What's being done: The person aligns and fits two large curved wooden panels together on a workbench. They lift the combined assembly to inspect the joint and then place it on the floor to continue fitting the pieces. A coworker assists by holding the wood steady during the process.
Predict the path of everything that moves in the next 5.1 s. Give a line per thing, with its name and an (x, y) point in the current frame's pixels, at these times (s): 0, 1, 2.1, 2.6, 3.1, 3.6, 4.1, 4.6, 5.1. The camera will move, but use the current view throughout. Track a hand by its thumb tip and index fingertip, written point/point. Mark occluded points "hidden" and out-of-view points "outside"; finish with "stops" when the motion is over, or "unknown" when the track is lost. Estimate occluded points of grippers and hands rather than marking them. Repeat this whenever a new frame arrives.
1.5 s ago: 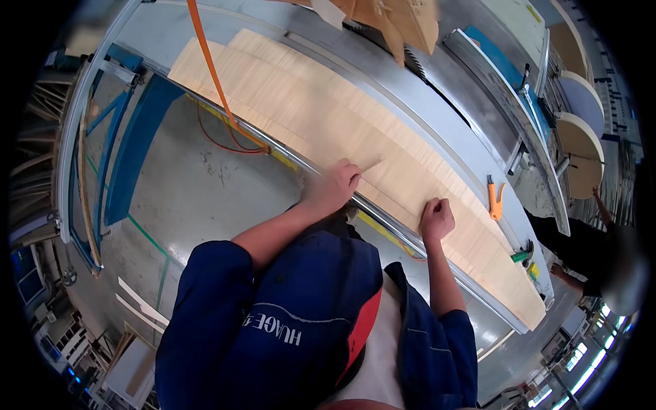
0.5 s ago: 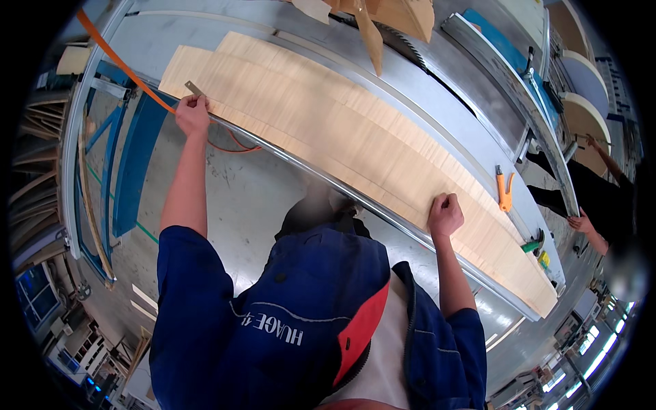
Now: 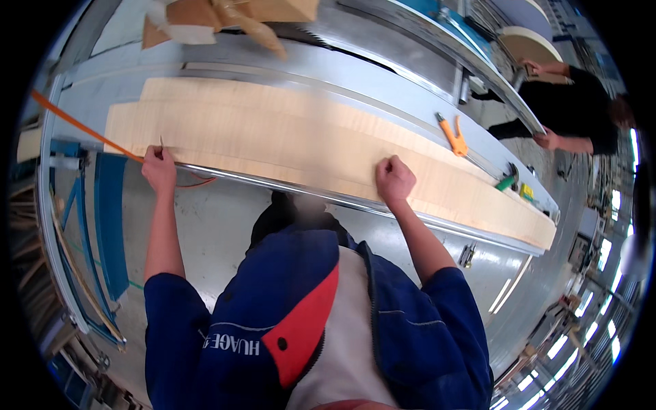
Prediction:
thin metal knife blade: (161, 146) (328, 147) (269, 91) (159, 97) (115, 101) (221, 94) (112, 102) (124, 95) (138, 89)
left hand: (165, 147)/(163, 148) (316, 158)/(312, 157) (262, 104)/(260, 105) (153, 116)/(154, 118) (114, 111)/(115, 111) (206, 108)/(207, 107) (112, 108)/(113, 109) (212, 103)/(217, 104) (135, 100)/(136, 99)
right hand: (387, 160)/(390, 169) (376, 156)/(377, 162) (379, 163)/(380, 166) (366, 168)/(368, 174) (370, 180)/(405, 170) (369, 180)/(406, 167) (368, 177)/(403, 167) (365, 176)/(399, 168) (364, 176)/(395, 171)

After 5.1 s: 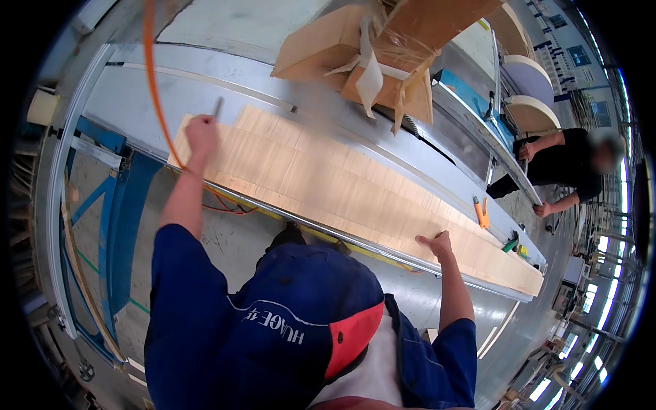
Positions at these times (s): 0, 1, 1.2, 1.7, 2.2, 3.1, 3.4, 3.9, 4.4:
thin metal knife blade: (217, 108) hidden hidden (432, 201) (303, 150) (401, 195) (355, 166) (333, 157) (313, 149)
left hand: (212, 118)/(211, 118) (307, 153)/(306, 150) (372, 183)/(370, 183) (425, 208)/(423, 207) (301, 162)/(298, 161) (393, 206)/(389, 205) (349, 178)/(344, 175) (411, 212)/(410, 212) (309, 163)/(305, 160)
right hand: (417, 240)/(436, 237) (407, 234)/(423, 232) (412, 253)/(424, 237) (432, 277)/(455, 261) (431, 274)/(454, 260) (458, 262)/(455, 265) (435, 267)/(431, 267) (451, 271)/(448, 271) (451, 271)/(447, 273)

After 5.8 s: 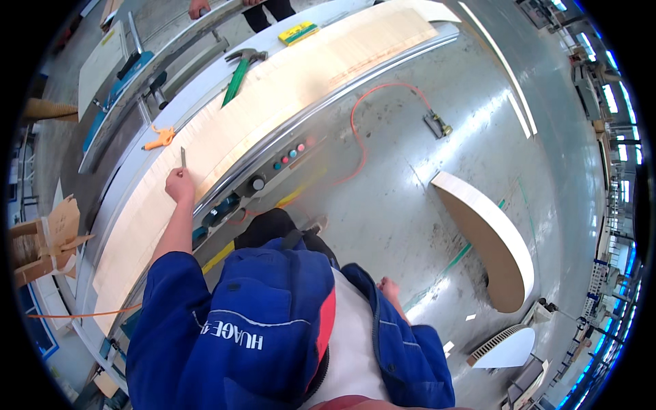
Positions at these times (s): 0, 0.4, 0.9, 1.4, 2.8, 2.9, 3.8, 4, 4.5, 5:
thin metal knife blade: (183, 158) (177, 163) (191, 160) (257, 106) (148, 208) (154, 200) (234, 119) (256, 102) (216, 115) (357, 46)
left hand: (184, 170)/(182, 170) (179, 173)/(177, 174) (191, 168)/(192, 169) (256, 115)/(257, 117) (152, 211)/(154, 213) (166, 188)/(168, 190) (183, 169)/(185, 172) (255, 112)/(257, 114) (221, 121)/(220, 121) (357, 58)/(357, 59)
right hand: (382, 279)/(381, 282) (375, 239)/(375, 238) (355, 96)/(354, 91) (333, 102)/(320, 74) unknown

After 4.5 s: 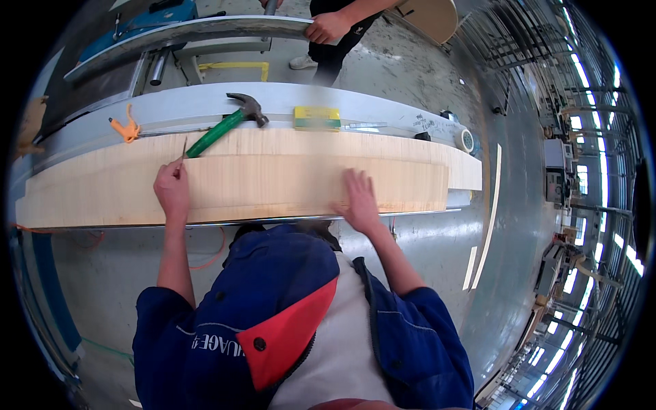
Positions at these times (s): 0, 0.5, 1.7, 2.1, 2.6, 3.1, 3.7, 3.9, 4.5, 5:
long light wood veneer strip: (200, 191) (200, 191) (200, 191) (333, 187) (358, 186) (306, 188) (225, 182) (225, 196) (231, 165) (259, 168)
thin metal knife blade: (184, 149) (366, 165) (391, 163) (349, 151) (443, 161) (361, 159) (300, 137) stops
left hand: (182, 165)/(181, 163) (349, 180)/(349, 180) (385, 171)/(382, 172) (344, 163)/(339, 161) (435, 171)/(432, 168) (357, 171)/(351, 170) (271, 167)/(251, 165) (218, 215)/(206, 231) (166, 187)/(171, 156) (177, 163)/(203, 125)
right hand: (332, 204)/(350, 171) (367, 209)/(376, 178) (430, 190)/(428, 190) (426, 197)/(419, 198) (428, 198)/(423, 204) (418, 202)/(409, 201) (440, 191)/(429, 189) (458, 185)/(448, 179) (499, 185)/(493, 176) (504, 203)/(506, 199)

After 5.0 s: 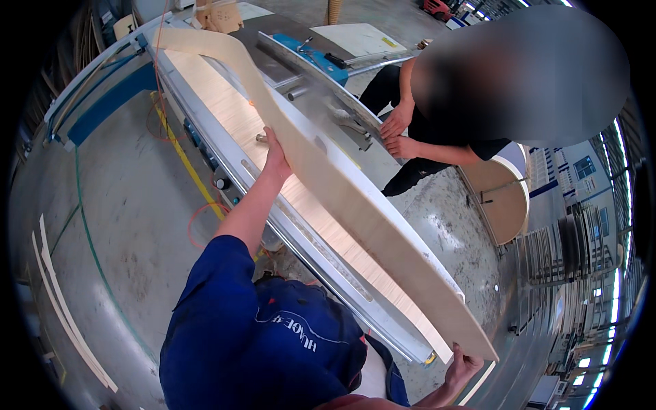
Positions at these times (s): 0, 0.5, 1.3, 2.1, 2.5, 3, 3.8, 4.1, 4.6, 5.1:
long light wood veneer strip: (299, 152) (289, 152) (300, 160) (298, 212) (300, 203) (300, 214) (219, 193) (236, 210) (255, 246) (228, 251)
left hand: (268, 125)/(295, 127) (299, 145)/(299, 149) (337, 131)/(336, 135) (266, 206)/(280, 209) (270, 194)/(282, 196) (266, 218)/(288, 216) (179, 207)/(198, 212) (169, 161)/(184, 164) (175, 152)/(190, 154) (91, 170)/(115, 155)
right hand: (456, 346)/(460, 343) (446, 349)/(450, 345) (451, 349)/(457, 342) (454, 351)/(460, 344) (422, 343)/(418, 324) (393, 335)/(379, 314) (259, 322)/(268, 300) (259, 341)/(268, 318) outside/(359, 408) (350, 392)/(355, 380)

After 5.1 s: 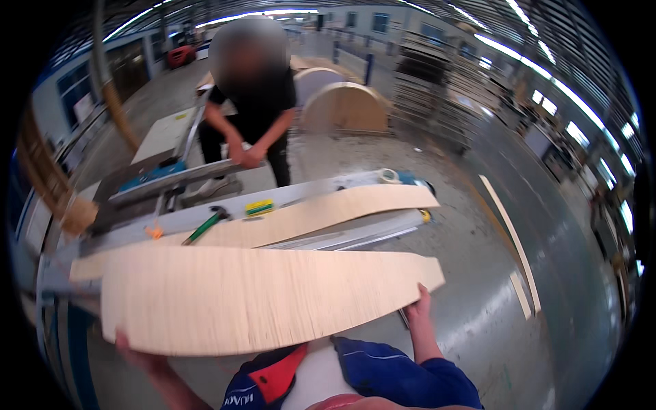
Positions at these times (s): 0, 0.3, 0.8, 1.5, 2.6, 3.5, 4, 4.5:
long light wood veneer strip: (246, 299) (229, 290) (226, 358) (265, 372) (231, 362) (240, 360) (244, 354) (255, 348)
left hand: (122, 327)/(128, 304) (96, 342)/(99, 300) (63, 326)/(59, 330) outside (109, 386)/(117, 395) (130, 389)/(131, 395) (132, 399)/(132, 409) (126, 396)/(131, 408)
right hand: (420, 284)/(411, 277) (402, 280)/(394, 274) (363, 301)/(353, 298) (351, 329)/(343, 326) (340, 324)/(330, 324) (376, 301)/(358, 292) (378, 293)/(359, 282) (387, 289)/(368, 275)

